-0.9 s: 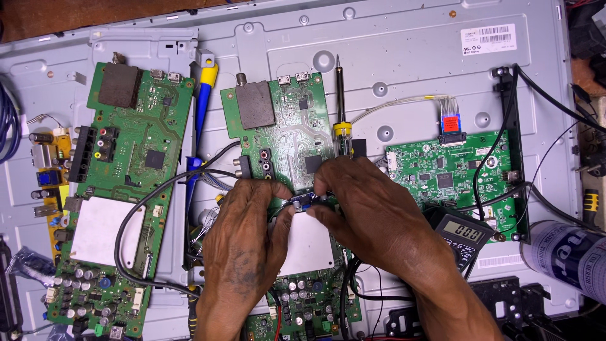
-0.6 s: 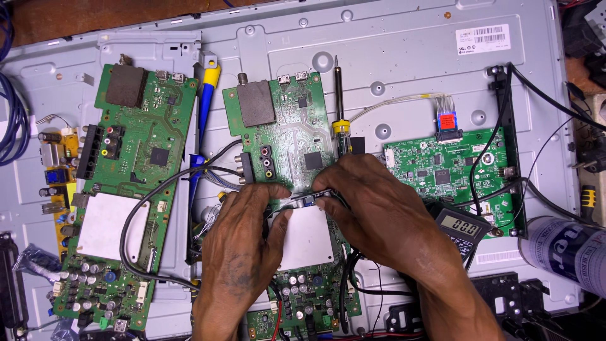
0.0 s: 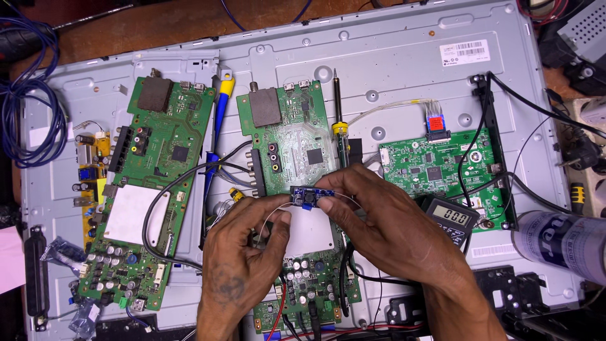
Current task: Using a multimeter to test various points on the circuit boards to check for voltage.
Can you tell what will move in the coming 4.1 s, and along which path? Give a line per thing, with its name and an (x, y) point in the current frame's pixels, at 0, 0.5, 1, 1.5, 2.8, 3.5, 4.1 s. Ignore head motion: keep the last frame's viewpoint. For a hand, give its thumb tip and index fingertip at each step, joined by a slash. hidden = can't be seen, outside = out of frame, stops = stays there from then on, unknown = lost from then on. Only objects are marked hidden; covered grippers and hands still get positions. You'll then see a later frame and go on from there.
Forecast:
small blue circuit module with wires: (311, 196) (315, 189) (309, 184) (309, 180) (315, 181) (320, 178) (324, 180)
left hand: (286, 215)/(291, 199) (300, 256)/(274, 189) (301, 232)/(294, 192) (302, 226)/(296, 181) (304, 223)/(294, 184) (327, 213)/(312, 195) (331, 206)/(321, 193)
right hand: (325, 204)/(316, 193) (326, 203)/(321, 175) (319, 186)/(313, 176) (320, 182)/(311, 168) (334, 188)/(328, 168) (349, 184)/(340, 167) (354, 180)/(346, 172)

